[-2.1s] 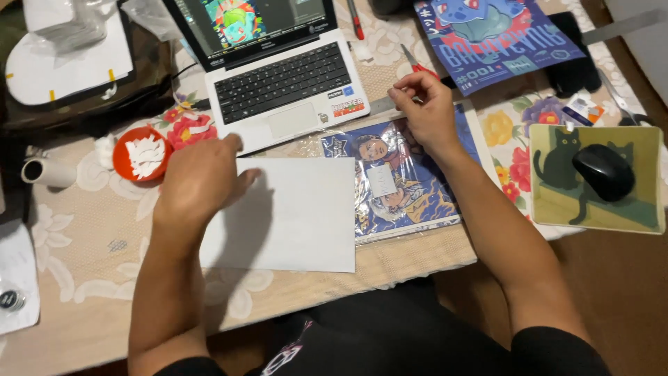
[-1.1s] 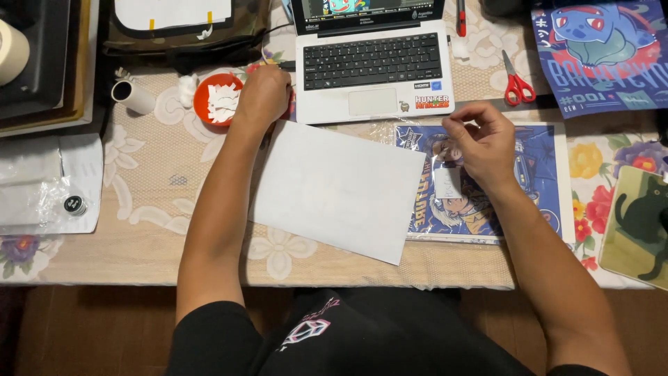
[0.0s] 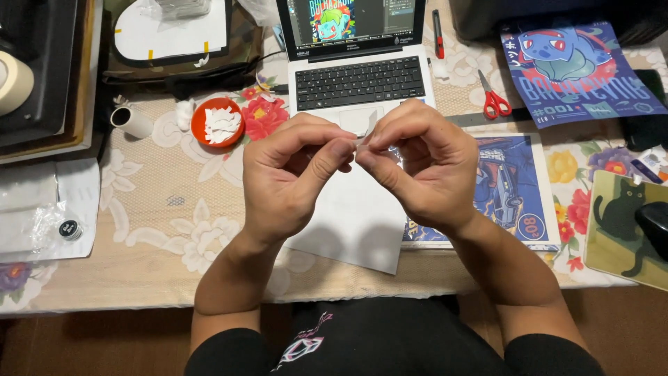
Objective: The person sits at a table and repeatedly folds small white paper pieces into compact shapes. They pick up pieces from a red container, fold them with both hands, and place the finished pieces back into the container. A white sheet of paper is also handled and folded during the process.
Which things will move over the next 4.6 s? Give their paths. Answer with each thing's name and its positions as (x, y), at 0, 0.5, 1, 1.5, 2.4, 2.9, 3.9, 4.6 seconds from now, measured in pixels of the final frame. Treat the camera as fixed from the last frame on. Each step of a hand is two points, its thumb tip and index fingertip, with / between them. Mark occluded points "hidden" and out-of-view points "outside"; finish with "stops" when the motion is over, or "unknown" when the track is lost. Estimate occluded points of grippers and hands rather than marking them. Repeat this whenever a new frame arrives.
small white paper strip: (369, 128) (369, 129) (373, 131) (375, 130) (378, 146) (380, 132) (381, 139) (389, 140)
left hand: (346, 145)/(352, 142) (352, 151)/(359, 146) (351, 155)/(359, 147) (353, 157)/(361, 151) (365, 167)/(366, 157) (351, 149)/(351, 152) (351, 157)/(356, 161) (387, 177)/(373, 166)
right hand: (362, 157)/(378, 146) (362, 157)/(378, 148) (363, 157)/(381, 149) (364, 158)/(382, 150) (368, 158)/(401, 137) (369, 157)/(405, 142) (367, 158)/(375, 159) (384, 147)/(397, 147)

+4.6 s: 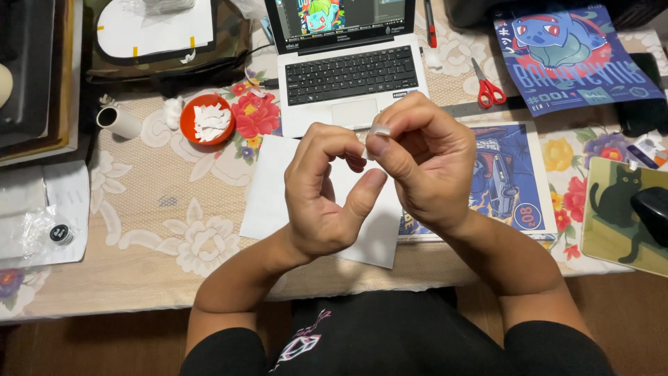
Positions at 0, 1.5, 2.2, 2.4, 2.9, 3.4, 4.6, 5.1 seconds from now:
small white paper strip: (379, 133) (378, 158) (381, 158) (388, 156) (395, 137) (391, 130) hidden hidden
left hand: (377, 170)/(362, 160) (373, 166)/(373, 167) (376, 165)/(368, 175) (381, 169)/(373, 175) (373, 161)/(366, 168) (367, 159)/(361, 169) (202, 122)/(202, 131) (185, 130)/(194, 130)
right hand: (373, 140)/(387, 140) (381, 137)/(387, 159) (384, 133)/(389, 157) (403, 120)/(397, 149) (434, 107)/(386, 126) (368, 139)/(381, 151) (359, 169)/(361, 154) (335, 162)/(337, 158)

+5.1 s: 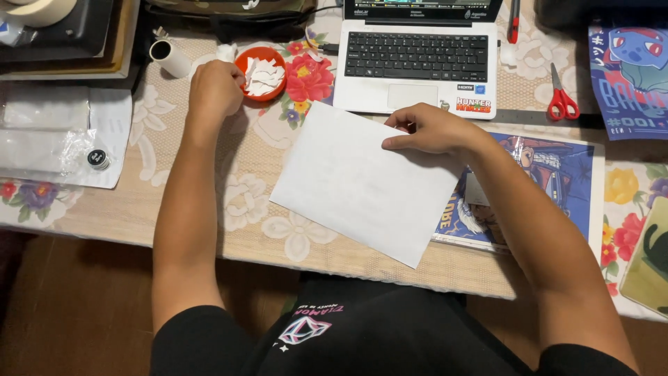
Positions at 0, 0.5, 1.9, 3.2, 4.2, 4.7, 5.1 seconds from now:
white sheet of paper: (368, 183) (385, 160) (382, 66) (380, 47) (294, 95) (293, 89) (295, 82)
left hand: (234, 81)/(243, 84) (245, 70)/(237, 71) (348, 199)/(352, 161) (299, 157)/(323, 116) (421, 175)/(412, 145) (420, 172)/(412, 145) (418, 169)/(416, 140)
right hand: (384, 145)/(385, 142) (412, 137)/(410, 137) (454, 95)/(474, 82) (506, 86)/(499, 68) (471, 176)/(461, 185) (471, 165)/(466, 167) (462, 167)/(465, 174)

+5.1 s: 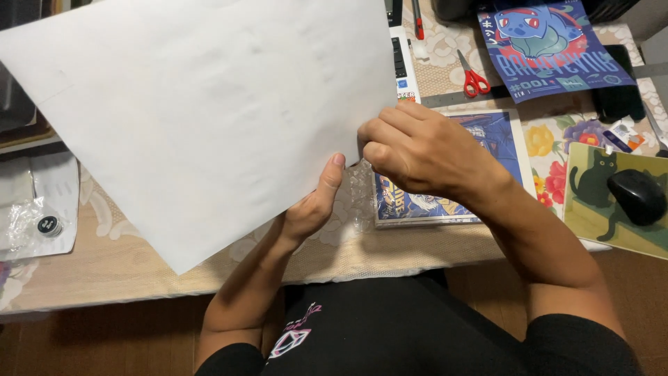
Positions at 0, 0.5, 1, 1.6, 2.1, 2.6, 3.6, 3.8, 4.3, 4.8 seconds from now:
white sheet of paper: (200, 102) (203, 113) (204, 120) (233, 116) (305, 118) (312, 127) (291, 144) (299, 175) (318, 200) (318, 200)
small white paper strip: hidden hidden hidden (352, 145) hidden hidden (391, 105) (416, 88) (409, 93) (382, 120)
left hand: (339, 159)/(334, 134) (339, 144)/(323, 126) (326, 142)/(303, 129) (310, 146)/(306, 137) (339, 154)/(340, 149) (343, 174)/(346, 165) (345, 201)/(349, 193) (343, 211)/(345, 208) (354, 265)/(366, 258) (272, 149)/(270, 138)
right hand: (370, 147)/(376, 153) (362, 141)/(363, 152) (364, 145)/(367, 164) (368, 151)/(382, 136) (357, 169)/(351, 152) (376, 177)/(374, 154) (394, 117)/(401, 110) (422, 93)/(437, 86) (421, 90)/(417, 85) (388, 126)/(387, 123)

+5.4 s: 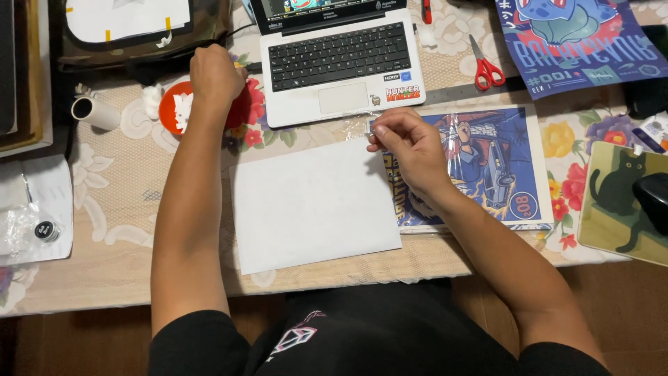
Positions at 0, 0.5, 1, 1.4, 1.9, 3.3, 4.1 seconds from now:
small white paper strip: (372, 131) (372, 132) (375, 123) (339, 121) (357, 128) (370, 160) (370, 161)
small white paper strip: hidden hidden (278, 62) (305, 95) (295, 91) (365, 152) (368, 154)
left hand: (244, 72)/(228, 78) (228, 78)/(230, 82) (271, 69)/(272, 71) (293, 94)/(307, 82) (287, 83)/(289, 77) (363, 155)/(356, 135) (365, 156)/(357, 139)
right hand: (379, 129)/(375, 130) (371, 140)/(368, 127) (373, 129)/(381, 106) (347, 117)/(348, 110) (370, 123)/(361, 117) (369, 160)/(391, 140) (371, 158)/(400, 145)

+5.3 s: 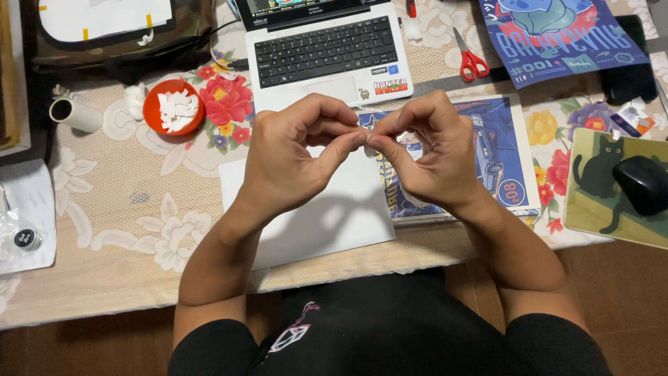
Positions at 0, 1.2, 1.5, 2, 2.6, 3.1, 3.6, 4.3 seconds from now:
small white paper strip: (369, 144) (375, 150) (376, 140) (385, 136) (391, 139) (401, 134) (396, 136) (407, 135)
small white paper strip: (368, 137) (372, 147) (376, 135) (382, 131) (386, 135) (393, 134) (393, 135) (399, 133)
left hand: (364, 137)/(353, 126) (368, 149)/(359, 124) (373, 133)/(362, 108) (373, 130)/(374, 116) (381, 137)/(371, 130) (383, 137)/(378, 127) (386, 134)/(391, 130) (390, 136)/(394, 135)
right hand: (369, 140)/(402, 126) (369, 143)/(401, 117) (368, 149)/(383, 121) (373, 147)/(397, 119) (383, 141)/(393, 127) (387, 141)/(399, 125) (387, 145)/(408, 128) (398, 138)/(411, 135)

